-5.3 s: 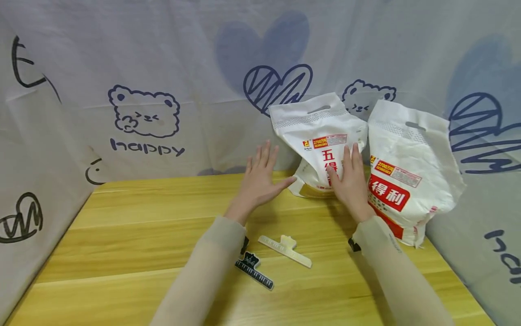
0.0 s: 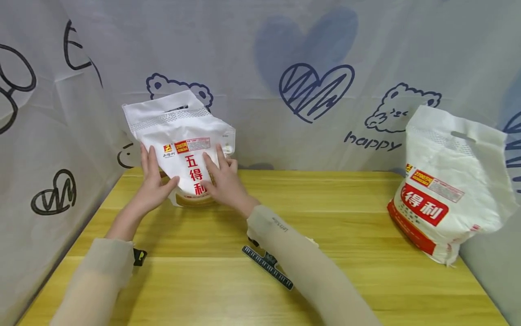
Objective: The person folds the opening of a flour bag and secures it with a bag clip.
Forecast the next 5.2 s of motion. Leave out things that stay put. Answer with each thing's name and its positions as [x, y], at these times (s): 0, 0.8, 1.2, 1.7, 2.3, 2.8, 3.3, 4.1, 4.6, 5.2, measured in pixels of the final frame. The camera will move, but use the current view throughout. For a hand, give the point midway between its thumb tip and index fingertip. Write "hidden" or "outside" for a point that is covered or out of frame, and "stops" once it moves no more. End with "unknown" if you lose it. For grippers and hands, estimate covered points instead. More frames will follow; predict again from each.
white flour bag with gold band: [184, 148] [191, 151] [192, 152] [192, 152] [192, 151] [193, 152] [192, 154] [192, 159] stops
left hand: [168, 162] [165, 153] [172, 134] [179, 114] [186, 105] [189, 106] [184, 108] [174, 122] [171, 136] [182, 131]
right hand: [205, 167] [226, 153] [237, 138] [237, 128] [229, 129] [228, 131] [230, 136] [231, 142] [230, 146] [224, 148]

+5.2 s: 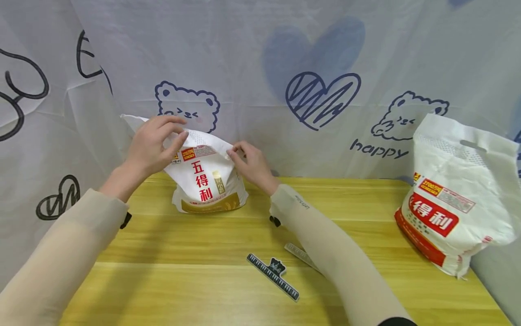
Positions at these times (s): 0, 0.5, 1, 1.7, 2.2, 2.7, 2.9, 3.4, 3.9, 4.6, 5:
cream bag clip: [302, 255] [302, 255] [302, 255] [302, 255] [302, 255] [302, 255] [302, 255] [302, 255] [302, 255] [325, 266] [327, 266]
left hand: [189, 137] [199, 132] [197, 135] [198, 136] [198, 137] [199, 138] [198, 138] stops
right hand: [230, 154] [231, 149] [231, 148] [233, 149] [247, 150] [267, 163] [273, 173] [292, 208] [307, 237] [311, 245] [310, 242]

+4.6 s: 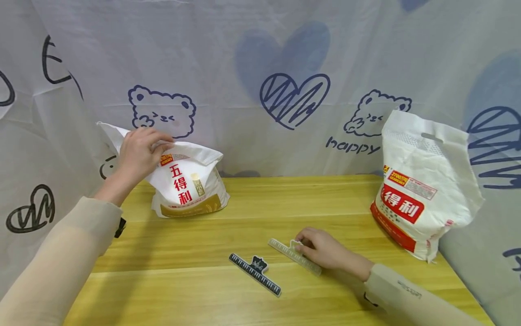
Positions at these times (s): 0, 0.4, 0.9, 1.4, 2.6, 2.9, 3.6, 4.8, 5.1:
cream bag clip: [296, 254] [297, 253] [289, 240] [279, 215] [248, 174] [239, 165] [221, 153] [200, 134] [195, 131]
right hand: [292, 241] [291, 239] [290, 230] [284, 211] [260, 172] [251, 164] [232, 151] [211, 132] [207, 131]

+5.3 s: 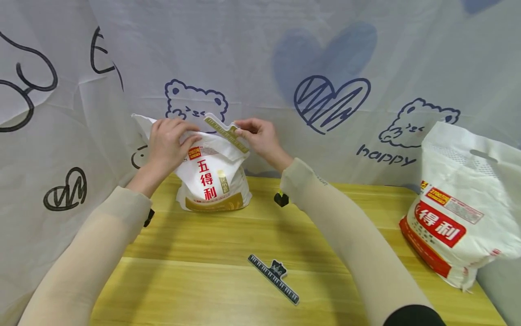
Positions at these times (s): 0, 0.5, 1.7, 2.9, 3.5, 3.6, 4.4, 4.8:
cream bag clip: [227, 132] [221, 140] [214, 142] [221, 142] stops
left hand: [201, 135] [199, 136] [193, 132] [199, 130] [218, 142] [223, 145] [270, 153] [302, 158]
right hand: [235, 131] [229, 138] [222, 140] [245, 139] [281, 147] [290, 150] [354, 167] [395, 173]

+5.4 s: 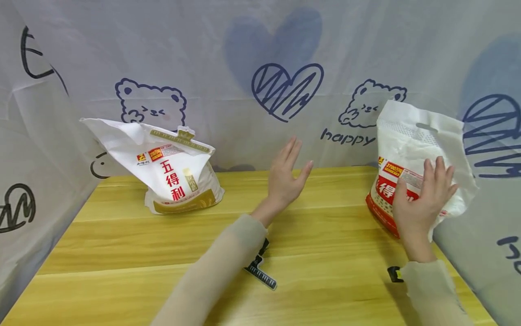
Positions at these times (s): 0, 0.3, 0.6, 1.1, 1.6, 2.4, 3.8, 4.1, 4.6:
white flour bag with red band: [419, 172] [419, 172] [420, 173] [421, 173] [421, 174] [403, 169] [339, 154] [315, 152] [285, 151]
left hand: [303, 152] [321, 156] [330, 161] [346, 163] [366, 171] [374, 179] [317, 166] [298, 163] [270, 165]
right hand: [405, 169] [424, 181] [435, 186] [442, 187] [440, 190] [428, 185] [362, 162] [343, 157] [316, 152]

